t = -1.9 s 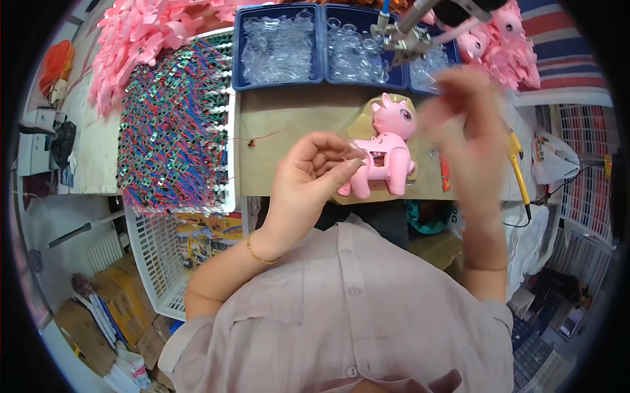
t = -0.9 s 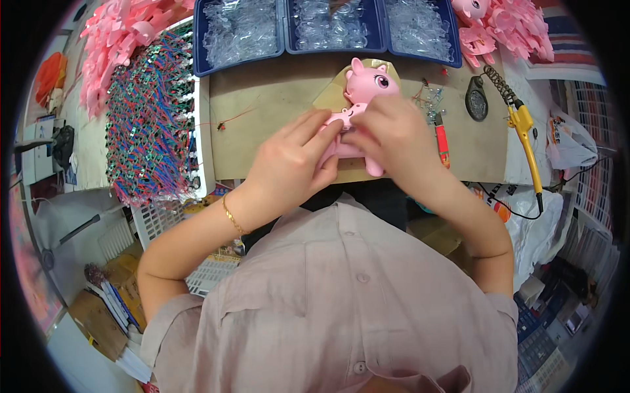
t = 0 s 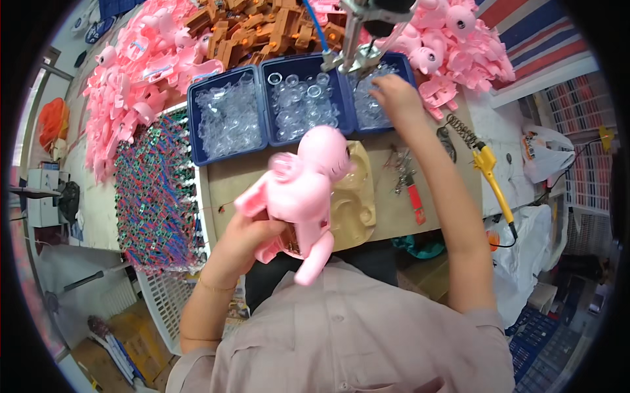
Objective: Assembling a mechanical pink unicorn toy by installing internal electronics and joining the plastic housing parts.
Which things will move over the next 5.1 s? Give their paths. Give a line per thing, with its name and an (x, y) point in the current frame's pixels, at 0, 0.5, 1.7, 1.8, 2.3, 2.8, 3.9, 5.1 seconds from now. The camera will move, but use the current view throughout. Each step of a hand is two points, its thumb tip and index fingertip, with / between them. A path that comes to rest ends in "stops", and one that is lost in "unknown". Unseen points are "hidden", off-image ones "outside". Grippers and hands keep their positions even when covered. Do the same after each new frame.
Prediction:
assembled pink unicorn toy: (300, 196) (280, 212) (295, 229) (295, 240) (289, 255) (217, 299) hidden hidden
tan molded holding jig: (345, 198) (345, 198) (345, 198) (345, 198) (345, 198) (345, 198) (331, 201) (322, 207)
left hand: (288, 232)/(296, 186) (261, 237)/(296, 205) (304, 265)/(287, 218) (299, 265)/(280, 223) (301, 265)/(283, 235) (203, 295)/(221, 273) (288, 234)/(279, 200) (139, 75)/(146, 70)
right hand: (373, 93)/(375, 82) (388, 118)/(389, 115) (353, 197)/(336, 162) (388, 206)/(351, 161) (361, 210)/(313, 198) (342, 221)/(319, 209) (369, 162)/(379, 139) (453, 3)/outside

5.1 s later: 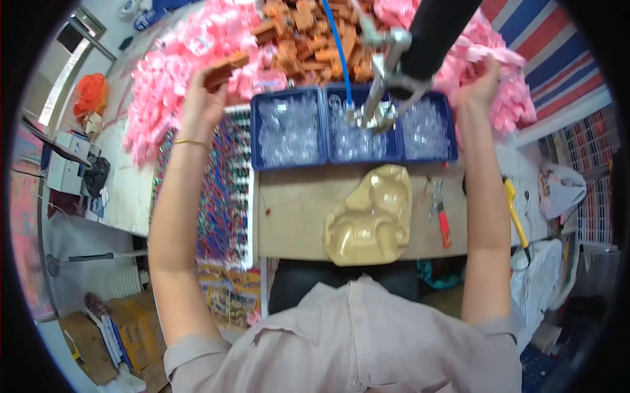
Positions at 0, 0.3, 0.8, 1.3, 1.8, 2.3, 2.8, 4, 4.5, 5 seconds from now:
pink unicorn half shell: (479, 61) (375, 222) (372, 220) stops
orange-brown gearbox: (224, 69) (269, 178) (340, 212) (357, 224) (373, 252) (374, 223) stops
wire harness with circuit board and speaker: hidden hidden hidden hidden hidden hidden hidden (347, 228) (341, 221) (334, 221)
left hand: (207, 71)/(214, 68) (245, 190)/(259, 172) (327, 217)/(326, 198) (359, 231)/(356, 205) (353, 268)/(367, 239) (343, 242)/(336, 218) (212, 223)/(214, 220) (337, 242)/(327, 206) (330, 229)/(314, 196) (324, 219)/(306, 190)
right hand: (485, 54)/(479, 49) (381, 243)/(374, 202) (376, 243)/(381, 208) (382, 235)/(387, 225) (394, 263)/(393, 227) (415, 215)/(405, 193) (404, 221)/(394, 214) (373, 231)/(371, 201) (347, 225)/(349, 222) (366, 214)/(367, 213)

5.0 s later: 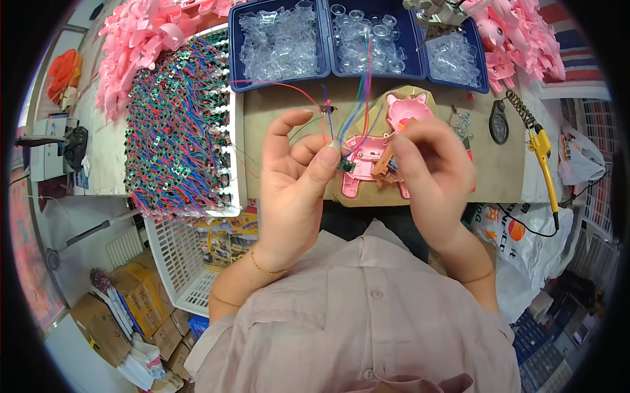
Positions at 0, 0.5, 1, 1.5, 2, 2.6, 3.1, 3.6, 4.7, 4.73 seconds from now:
orange-brown gearbox: (389, 160) (389, 160) (389, 160) (389, 160) (389, 160) (399, 152) stops
wire harness with circuit board and speaker: (345, 152) (348, 143) (324, 133) (350, 146) (339, 162) (340, 161) (343, 164) (339, 163) stops
yellow soldering gun: (540, 146) (540, 146) (540, 146) (547, 141) (529, 197) (513, 186) (510, 201) (443, 254) (442, 249) (446, 249)
left hand: (329, 150)/(302, 109) (344, 164)/(346, 144) (310, 141)/(305, 131) (352, 163)/(351, 151) (362, 192)/(377, 184) (365, 193)/(380, 184) (371, 190)/(369, 186) stops
right hand: (393, 144)/(394, 142) (365, 138)/(364, 131) (397, 168)/(401, 145) (547, 148)/(557, 134) (537, 219)/(543, 191) (516, 207)/(530, 179) (512, 229)/(527, 197) (434, 290)/(468, 268) (439, 279)/(451, 246) (440, 279)/(449, 244)

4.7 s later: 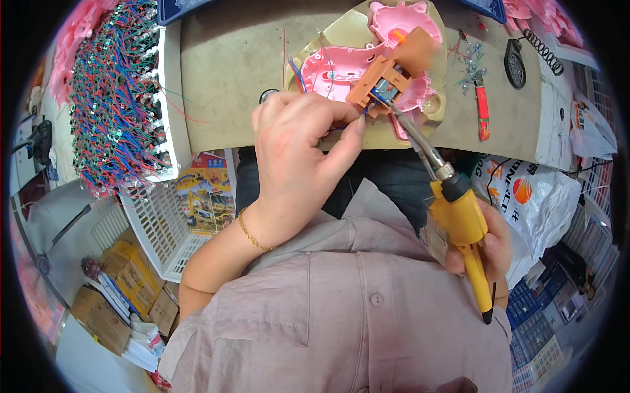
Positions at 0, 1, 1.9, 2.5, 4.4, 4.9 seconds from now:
wire harness with circuit board and speaker: (302, 86) (309, 71) (307, 62) (312, 89) hidden (301, 68)
yellow soldering gun: (460, 215) (472, 193) (473, 198) (512, 178) (466, 198) (484, 192)
left hand: (356, 127)/(349, 125) (361, 115)/(355, 113) (360, 113)/(354, 109) (262, 74)/(256, 64) unknown
right hand: (448, 252)/(461, 207) (456, 250)/(506, 215) (451, 256)/(487, 208) (501, 241)/(532, 185) (457, 267)/(499, 212) (460, 255)/(510, 210)

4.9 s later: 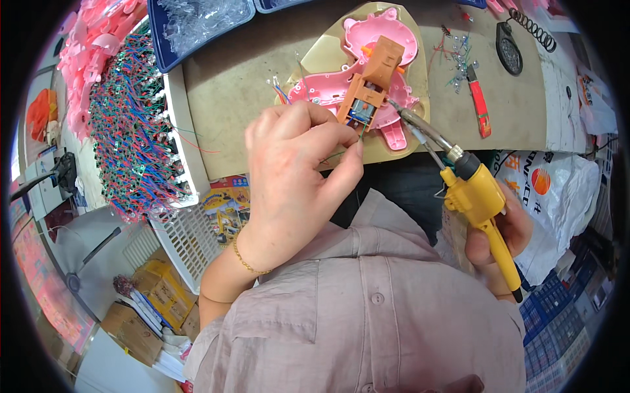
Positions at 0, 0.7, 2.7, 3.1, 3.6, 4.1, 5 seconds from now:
wire harness with circuit board and speaker: (287, 99) (302, 127) stops
yellow soldering gun: (474, 195) (529, 168) (471, 185) (462, 180) (458, 186) (461, 187) (573, 70)
left hand: (347, 152)/(344, 145) (259, 94)/(256, 93) (362, 114)/(351, 113) (360, 115)/(351, 112) (360, 115)/(352, 110) (358, 116)/(353, 111) (277, 93)/(272, 83)
right hand: (461, 259)/(507, 209) (528, 204)/(553, 174) (467, 267)/(507, 197) (458, 247)/(489, 202) (453, 252)/(491, 202) (456, 256)/(494, 201) (573, 84)/(577, 75)

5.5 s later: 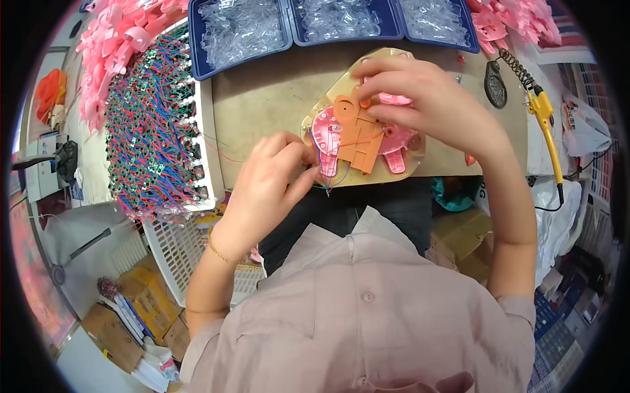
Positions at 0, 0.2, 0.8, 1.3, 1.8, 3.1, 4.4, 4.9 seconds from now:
orange-brown gearbox: (358, 132) (361, 99) (383, 134) hidden hidden (379, 172) (365, 174) (365, 174)
wire harness with circuit board and speaker: (324, 165) (302, 134) (329, 123) (319, 128) (320, 133) (345, 105) (346, 124) (353, 119)
left hand: (311, 168)/(305, 158) (291, 144)/(284, 128) (331, 155)/(327, 134) (306, 160)/(302, 146) (314, 163)/(318, 138) (343, 94)/(339, 94) (373, 73)/(367, 59) (340, 63)/(340, 61)
right hand: (381, 96)/(378, 83) (380, 86)/(377, 73) (397, 120)/(386, 101) (350, 136)/(347, 124) (341, 138)/(338, 124) (408, 188)/(413, 179) (378, 81)/(377, 71) (414, 140)/(414, 128)

